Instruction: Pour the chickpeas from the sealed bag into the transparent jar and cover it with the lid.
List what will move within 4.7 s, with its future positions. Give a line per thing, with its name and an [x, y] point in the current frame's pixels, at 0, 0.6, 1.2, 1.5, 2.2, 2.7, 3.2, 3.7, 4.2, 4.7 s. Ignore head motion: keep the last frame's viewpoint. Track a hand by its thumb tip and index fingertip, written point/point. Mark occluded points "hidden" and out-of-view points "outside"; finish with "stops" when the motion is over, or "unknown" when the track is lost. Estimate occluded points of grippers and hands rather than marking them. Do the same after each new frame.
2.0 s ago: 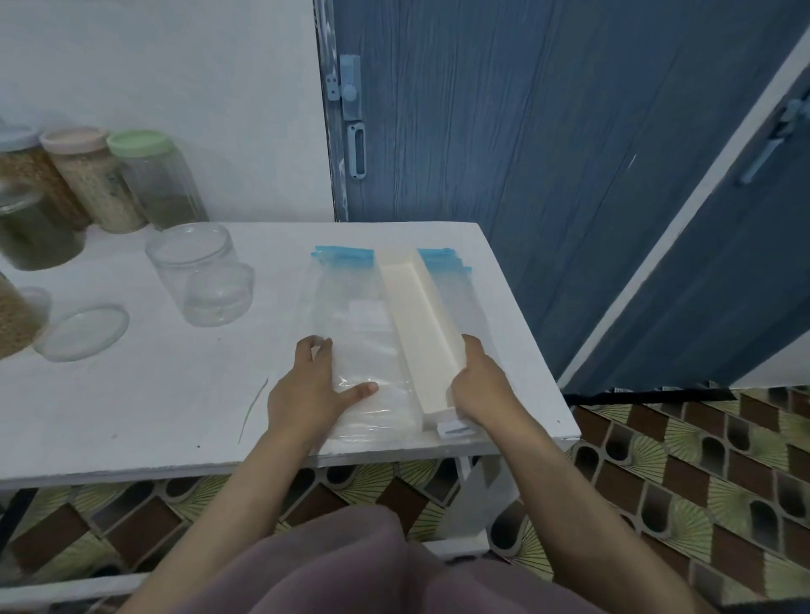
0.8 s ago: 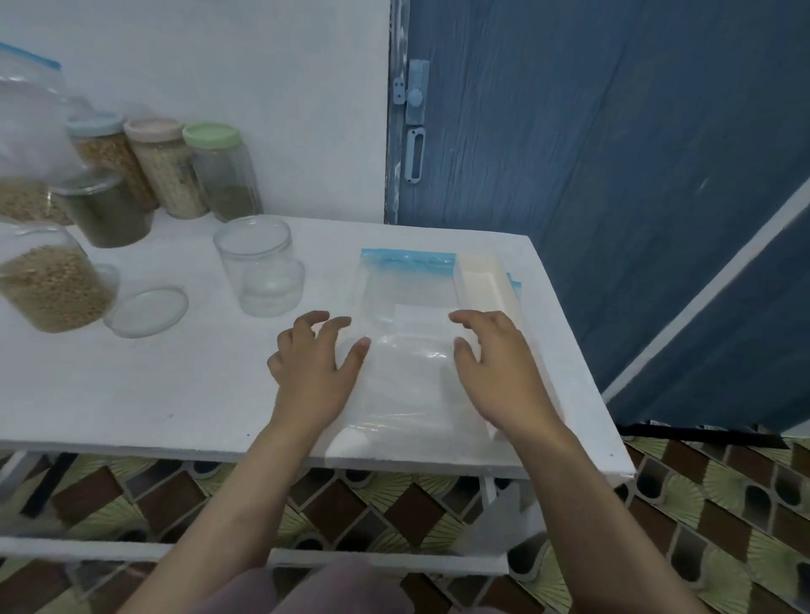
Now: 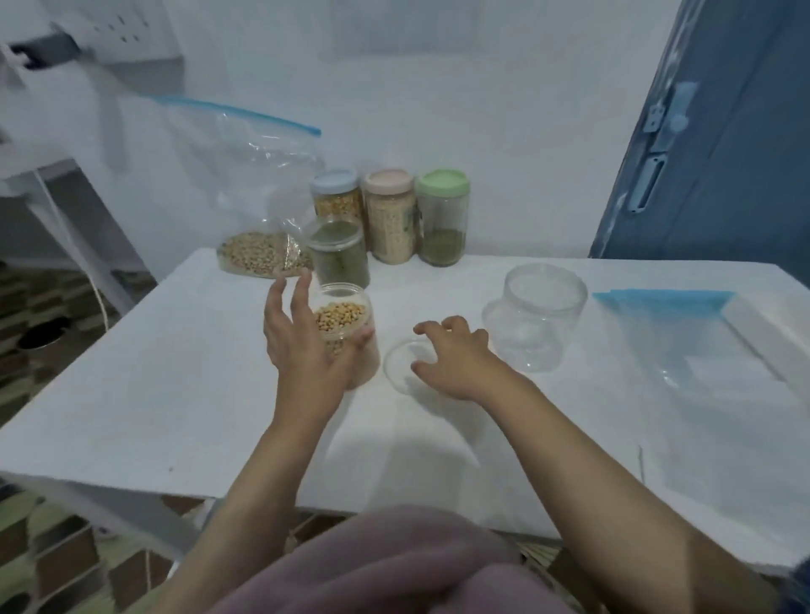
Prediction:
clear jar of chickpeas: [346, 332] [368, 342] [412, 372] [412, 374] [409, 366] [404, 366] [405, 363] [406, 352] [410, 283] [405, 265]
clear round lid: [408, 365] [402, 317] [382, 323] [384, 330] [382, 328] [379, 328] [386, 326] [393, 313] [404, 247] [399, 232]
left hand: [368, 322]/[309, 273] [344, 346]/[318, 292] [368, 380]/[372, 321] [367, 377]/[372, 322] [369, 374]/[373, 319] [373, 370]/[371, 318] [371, 369]/[375, 317] [380, 352]/[361, 295] [397, 272]/[382, 246] [395, 255]/[375, 233]
right hand: [414, 362]/[417, 326] [364, 342]/[394, 272] [360, 360]/[398, 321] [371, 367]/[395, 327] [403, 320]/[414, 292] [372, 351]/[386, 309] [385, 361]/[392, 305] [389, 345]/[399, 303] [406, 270]/[414, 244] [409, 252]/[417, 220]

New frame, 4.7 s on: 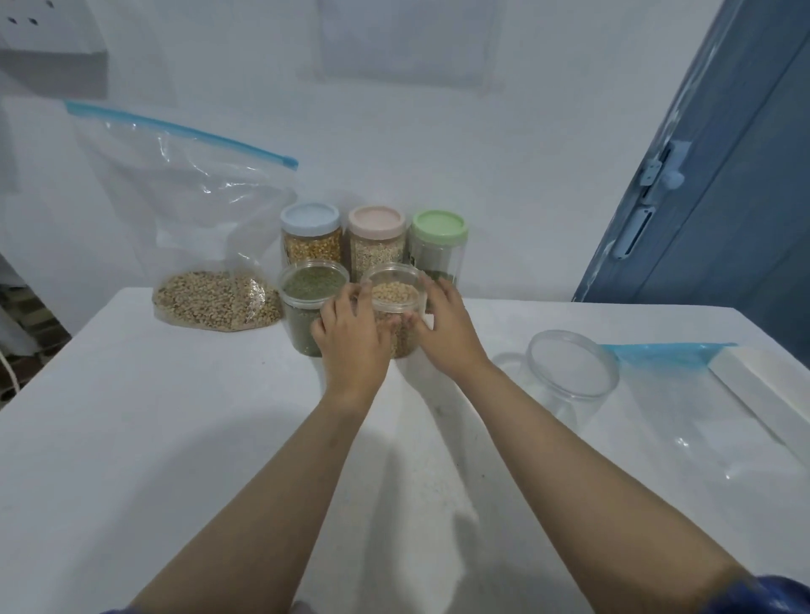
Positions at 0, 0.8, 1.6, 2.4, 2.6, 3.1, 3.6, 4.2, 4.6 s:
clear jar for lentils: [563, 394] [562, 402] [505, 459] [399, 492] [394, 489] [388, 486] [387, 490] [390, 483] [391, 483]
clear round lid: [573, 363] [577, 364] [518, 428] [398, 467] [391, 465] [386, 458] stops
left hand: [394, 315]/[367, 288] [557, 347]/[542, 324] [492, 423]/[491, 400] [419, 536]/[385, 424] [408, 532]/[381, 421] [390, 534]/[383, 421] [389, 535]/[384, 422] [393, 530]/[384, 415] [392, 529]/[385, 413]
right hand: [411, 313]/[417, 273] [604, 355]/[596, 335] [546, 423]/[536, 400] [388, 494]/[412, 413] [382, 508]/[403, 437] [412, 488]/[424, 423] [440, 451]/[442, 397] [383, 506]/[386, 442] [417, 486]/[448, 418]

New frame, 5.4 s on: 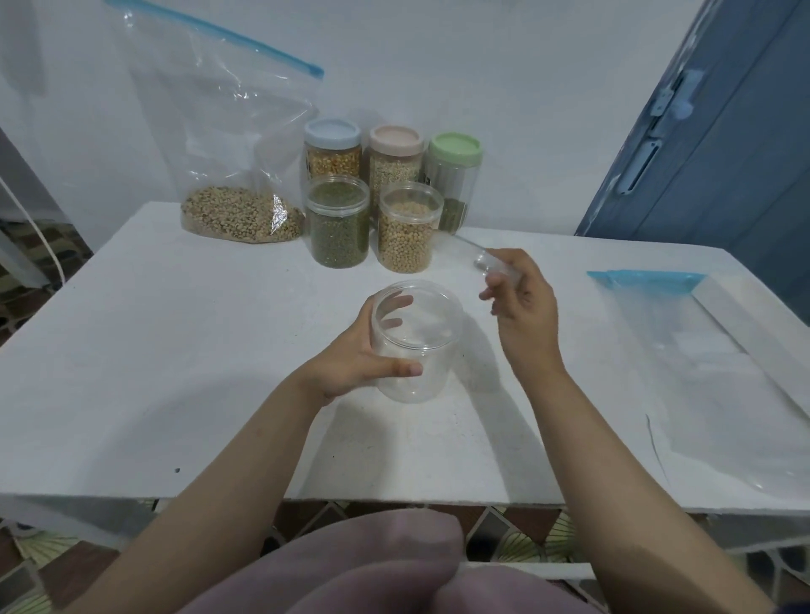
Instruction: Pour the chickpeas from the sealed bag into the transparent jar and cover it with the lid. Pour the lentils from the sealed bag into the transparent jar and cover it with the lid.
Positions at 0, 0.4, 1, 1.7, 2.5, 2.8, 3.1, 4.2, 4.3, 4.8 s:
clear jar for lentils: [414, 346] [433, 330] [451, 306] stops
clear round lid: [478, 256] [510, 332] [516, 351] stops
blue-zip bag of lentils: [228, 137] [228, 137] [228, 137] [228, 137] [201, 135] [177, 144] [184, 210] [51, 278] [53, 274] [190, 265]
left hand: [421, 373]/[408, 294] [453, 351]/[415, 282] [434, 310]/[372, 263] [158, 127]/[144, 112] [118, 95]/[120, 95] [57, 98]/[65, 103] [29, 145]/[40, 150] [154, 109]/[178, 93] [159, 107]/[187, 110] [29, 78]/[62, 92]
right hand: [491, 257]/[478, 265] [532, 309]/[532, 324] [526, 272]/[518, 266] [265, 117]/[267, 111] [253, 87]/[250, 106] [243, 98]/[239, 110] [262, 129]/[259, 138] [204, 153]/[201, 151] [209, 147]/[198, 148] [342, 135]/[319, 153]

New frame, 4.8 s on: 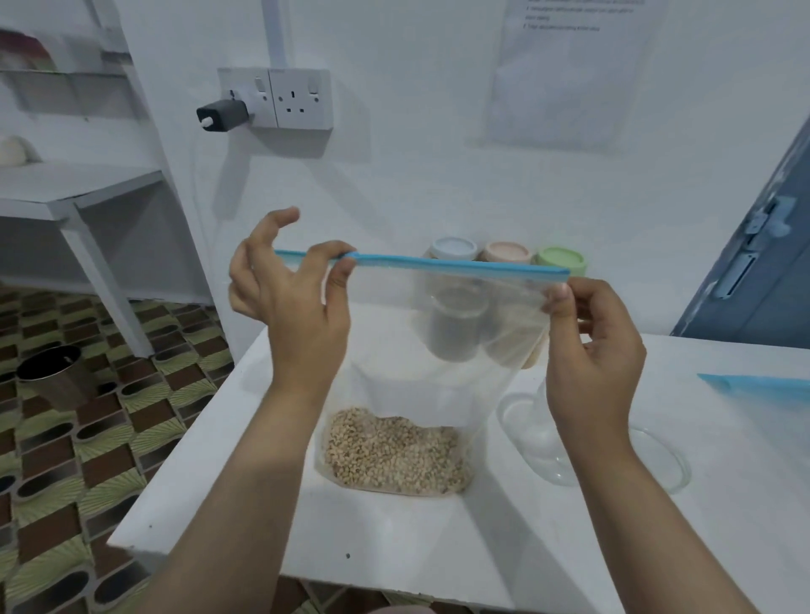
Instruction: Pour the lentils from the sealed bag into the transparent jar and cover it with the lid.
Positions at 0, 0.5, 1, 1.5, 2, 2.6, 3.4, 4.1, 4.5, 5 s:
blue-zip bag of lentils: [415, 373] [418, 374] [412, 356] [381, 294] [399, 348] [428, 353] [431, 327] [423, 331] [435, 317] [456, 305]
left hand: [344, 248]/[349, 252] [311, 277]/[328, 274] [319, 238]/[327, 242] [296, 140]/[306, 145] [407, 227]/[413, 228] [362, 333]/[372, 338] [350, 286]/[356, 292] [287, 305]/[275, 289] [293, 260]/[265, 237] [295, 221]/[280, 209]
right hand: [564, 287]/[548, 300] [555, 288]/[553, 298] [536, 267]/[533, 270] [527, 234]/[526, 239] [445, 254]/[448, 221] [478, 238]/[471, 247] [520, 222]/[507, 235] [531, 243]/[519, 253] [566, 242]/[559, 250] [622, 209]/[609, 221]

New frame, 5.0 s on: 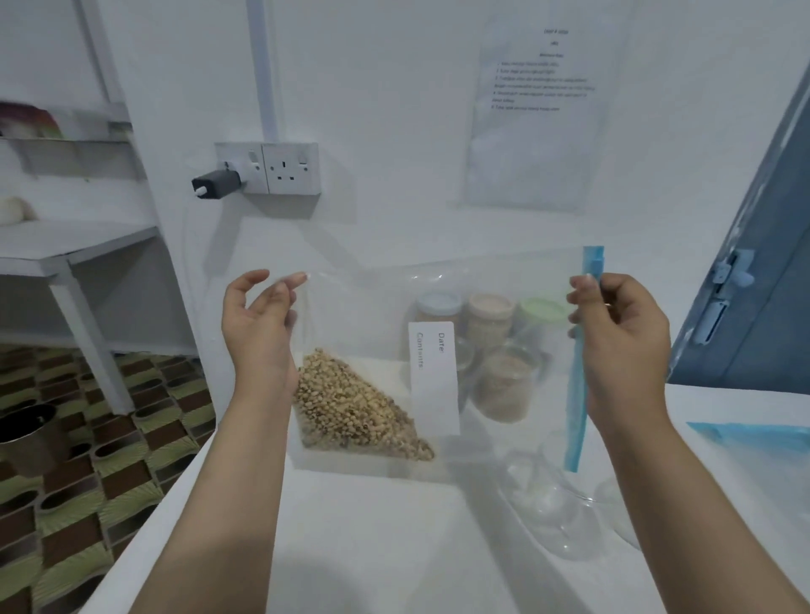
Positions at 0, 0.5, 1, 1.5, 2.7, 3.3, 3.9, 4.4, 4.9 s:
blue-zip bag of lentils: [437, 365] [439, 354] [434, 335] [461, 330] [520, 331] [529, 330] stops
left hand: [280, 285]/[265, 275] [258, 273]/[245, 271] [269, 253]/[251, 260] [321, 241]/[308, 241] [389, 197]/[380, 200] [407, 183]/[399, 184] [406, 183]/[398, 189] stops
right hand: [587, 273]/[576, 284] [593, 249]/[576, 257] [586, 249]/[581, 258] [624, 265]/[616, 276] [687, 308]/[675, 311] [691, 321]/[690, 315] [680, 322]/[688, 311] [685, 328]/[699, 317] [690, 333]/[704, 322]

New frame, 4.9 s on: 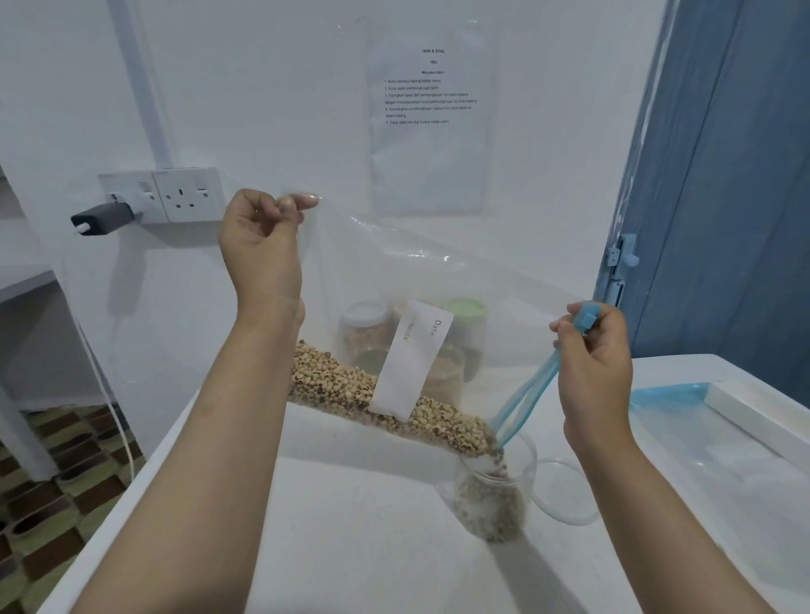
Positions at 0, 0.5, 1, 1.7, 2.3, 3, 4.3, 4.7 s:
blue-zip bag of lentils: [421, 338] [423, 343] [427, 346] [431, 343] [432, 342] [432, 342] [444, 343] [447, 340]
left hand: [287, 209]/[271, 217] [296, 211]/[281, 219] [297, 212]/[285, 221] [309, 206]/[298, 214] [313, 205]/[302, 213] [313, 203]/[301, 211] [337, 198]/[346, 183] [349, 188]/[360, 169]
right hand: [561, 318]/[567, 309] [566, 328]/[572, 319] [567, 332]/[572, 322] [569, 334]/[576, 321] [575, 334]/[583, 319] [581, 334]/[589, 316] [595, 342]/[605, 328] [601, 344]/[611, 328]

